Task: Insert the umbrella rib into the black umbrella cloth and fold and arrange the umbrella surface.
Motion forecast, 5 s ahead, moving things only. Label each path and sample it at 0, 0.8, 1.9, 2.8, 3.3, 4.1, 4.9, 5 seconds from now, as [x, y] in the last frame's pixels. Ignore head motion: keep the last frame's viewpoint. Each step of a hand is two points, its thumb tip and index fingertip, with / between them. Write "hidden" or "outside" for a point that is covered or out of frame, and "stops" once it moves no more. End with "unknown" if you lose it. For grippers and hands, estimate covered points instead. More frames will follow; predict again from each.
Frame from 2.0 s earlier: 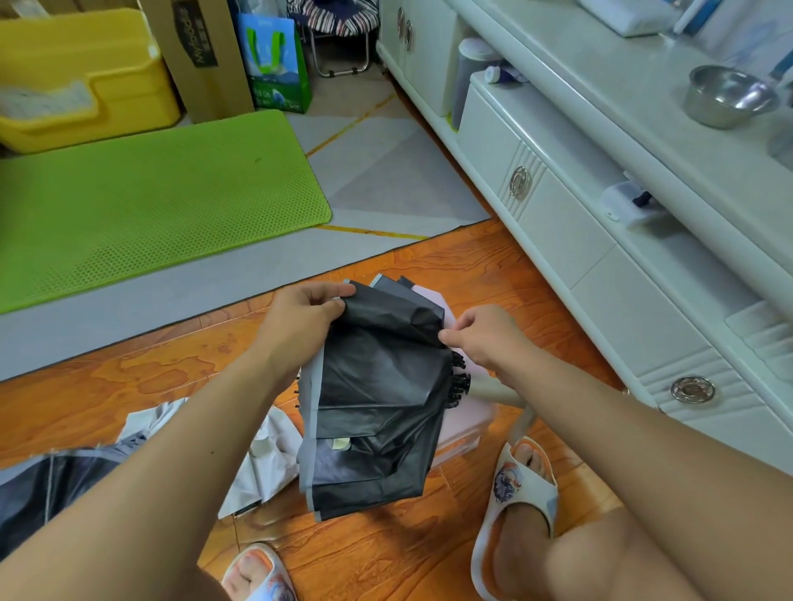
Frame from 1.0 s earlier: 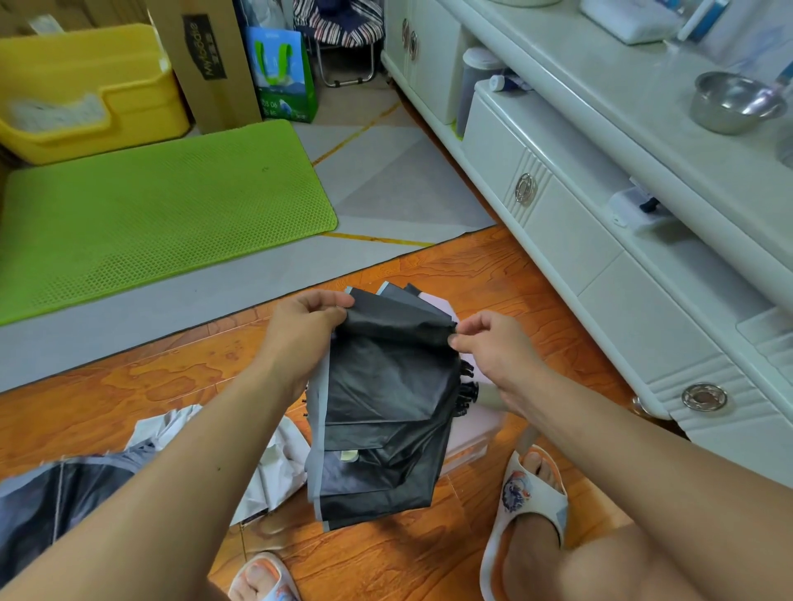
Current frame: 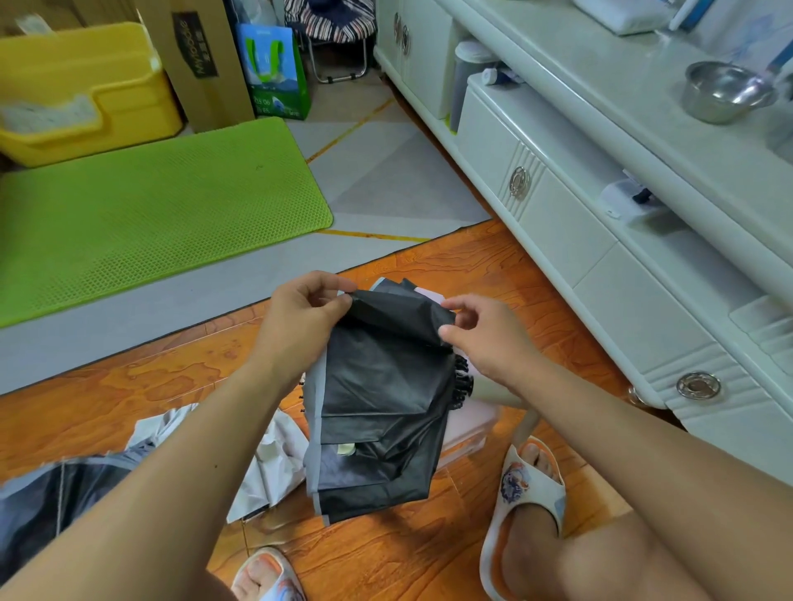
left hand: [346, 297]/[357, 290] [362, 284]/[359, 294] [353, 281]/[353, 267] [354, 278]/[356, 267] [339, 291]/[341, 277] [347, 371]/[372, 343] [354, 289]/[353, 304] [352, 290]/[353, 305]
right hand: [438, 328]/[439, 300] [436, 331]/[432, 308] [446, 317]/[449, 297] [446, 310]/[440, 294] [449, 313]/[443, 314] [417, 366]/[413, 353] [446, 323]/[455, 277] [445, 321]/[453, 281]

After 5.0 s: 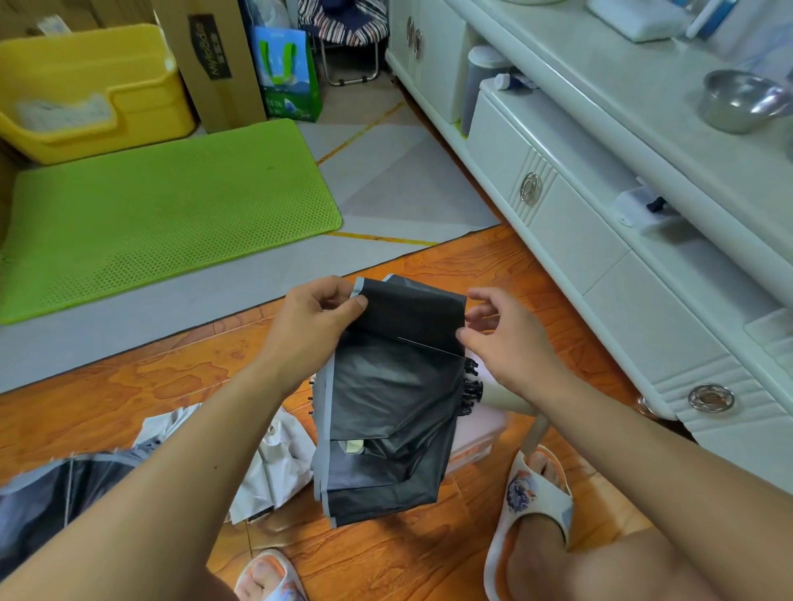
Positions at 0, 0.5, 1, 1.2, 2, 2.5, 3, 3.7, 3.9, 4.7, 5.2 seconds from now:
left hand: [364, 296]/[365, 311] [363, 298]/[372, 308] [362, 292]/[369, 298] [354, 301]/[356, 290] [362, 357]/[339, 321] [354, 363]/[327, 369] [360, 333]/[358, 313] [344, 327]/[354, 313] [357, 335]/[365, 322] [336, 330]/[345, 320] [339, 331]/[350, 320]
right hand: [457, 328]/[465, 288] [450, 329]/[457, 284] [452, 318]/[449, 305] [460, 282]/[458, 284] [445, 323]/[404, 304] [419, 325]/[395, 306] [421, 340]/[414, 331] [429, 362]/[415, 354] [413, 362]/[411, 360] [442, 347]/[451, 322] [439, 360]/[445, 359]

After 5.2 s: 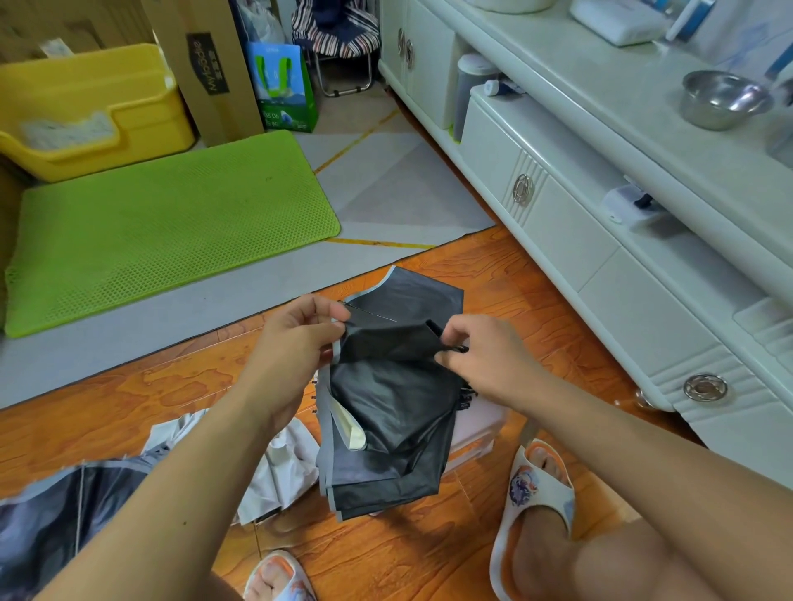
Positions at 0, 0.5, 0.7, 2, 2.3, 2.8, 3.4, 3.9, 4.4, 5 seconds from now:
left hand: [339, 329]/[349, 318] [335, 330]/[348, 318] [328, 325]/[338, 315] [357, 369]/[328, 404] [370, 421]/[349, 419] [377, 412]/[347, 428] [330, 352]/[324, 380] [333, 351]/[328, 373] [337, 357]/[335, 378] [331, 351]/[329, 372]
right hand: [436, 355]/[441, 353] [431, 342]/[432, 309] [446, 337]/[449, 308] [432, 327]/[421, 306] [433, 372]/[437, 382] [428, 426]/[421, 420] [433, 405]/[435, 372] [441, 394]/[443, 359] [443, 392]/[438, 372] [441, 391]/[429, 326]

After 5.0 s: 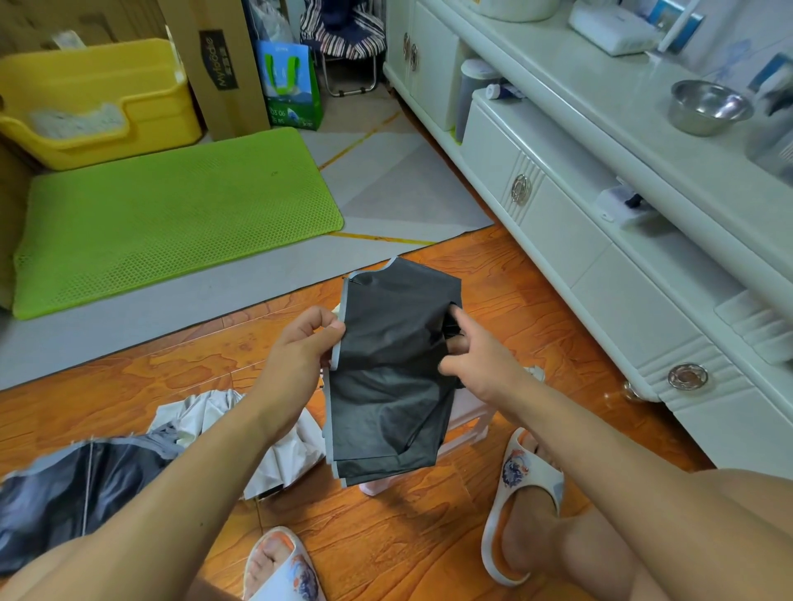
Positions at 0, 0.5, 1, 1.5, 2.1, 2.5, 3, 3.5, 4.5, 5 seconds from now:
left hand: [344, 320]/[342, 340] [342, 318]/[341, 333] [348, 318]/[336, 341] [344, 309]/[340, 332] [343, 310]/[340, 325] [351, 309]/[349, 323] [346, 301]/[351, 314] [351, 280]/[355, 274] [348, 394]/[334, 412] [332, 327]/[337, 349]
right hand: [443, 365]/[432, 306] [436, 337]/[433, 340] [453, 315]/[462, 326] [448, 332]/[456, 310] [467, 339]/[461, 307] [447, 349]/[449, 320] [461, 333]/[451, 328] [452, 265]/[453, 271] [456, 408]/[445, 402] [435, 388]/[434, 359]

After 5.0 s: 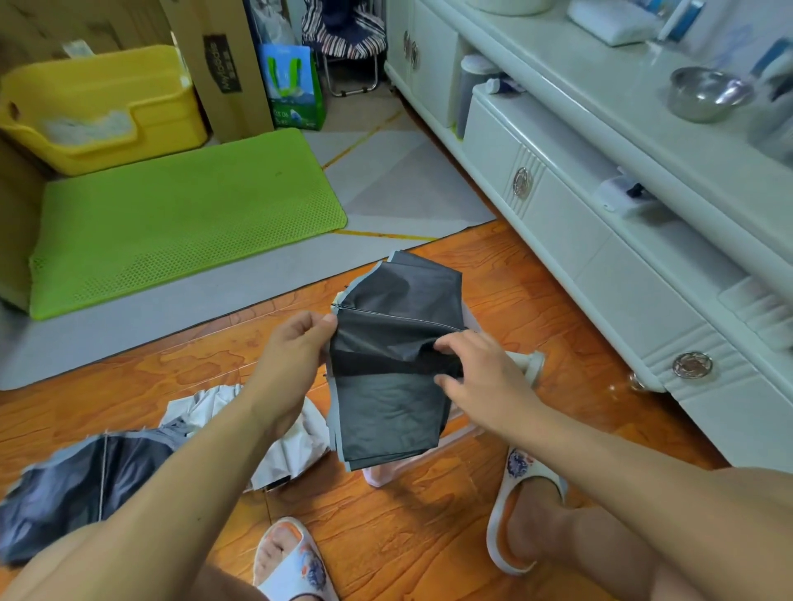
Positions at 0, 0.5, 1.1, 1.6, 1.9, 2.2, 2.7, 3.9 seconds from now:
left hand: [332, 315]/[338, 337] [333, 308]/[344, 320] [337, 307]/[346, 327] [362, 334]/[361, 285] [353, 330]/[363, 321] [355, 325]/[361, 319] [377, 329]/[376, 313] [355, 404]/[351, 416]
right hand: [435, 375]/[433, 347] [430, 367]/[446, 365] [435, 352]/[445, 327] [447, 344]/[441, 305] [456, 351]/[450, 321] [442, 357]/[439, 320] [450, 265]/[457, 276] [435, 393]/[443, 395]

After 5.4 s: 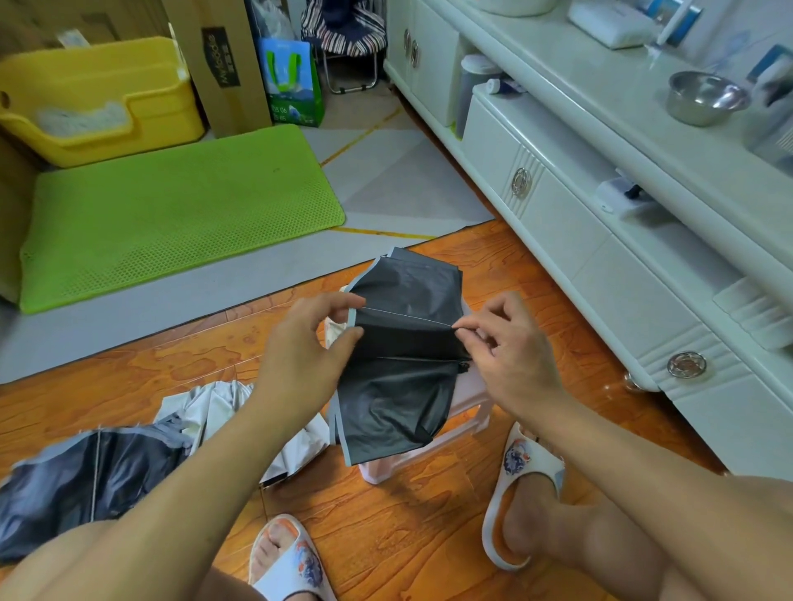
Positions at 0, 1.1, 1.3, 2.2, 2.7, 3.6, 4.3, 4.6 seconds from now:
left hand: [356, 330]/[363, 305] [383, 348]/[394, 289] [379, 357]/[393, 296] [352, 405]/[331, 403] [351, 403]/[343, 409] [345, 335]/[324, 289] [358, 340]/[364, 309] [354, 336]/[364, 315]
right hand: [463, 328]/[459, 323] [438, 269]/[444, 258] [423, 290]/[426, 281] [441, 382]/[449, 376] [436, 392]/[442, 391] [445, 346]/[453, 333] [440, 343]/[450, 313] [454, 329]/[451, 323]

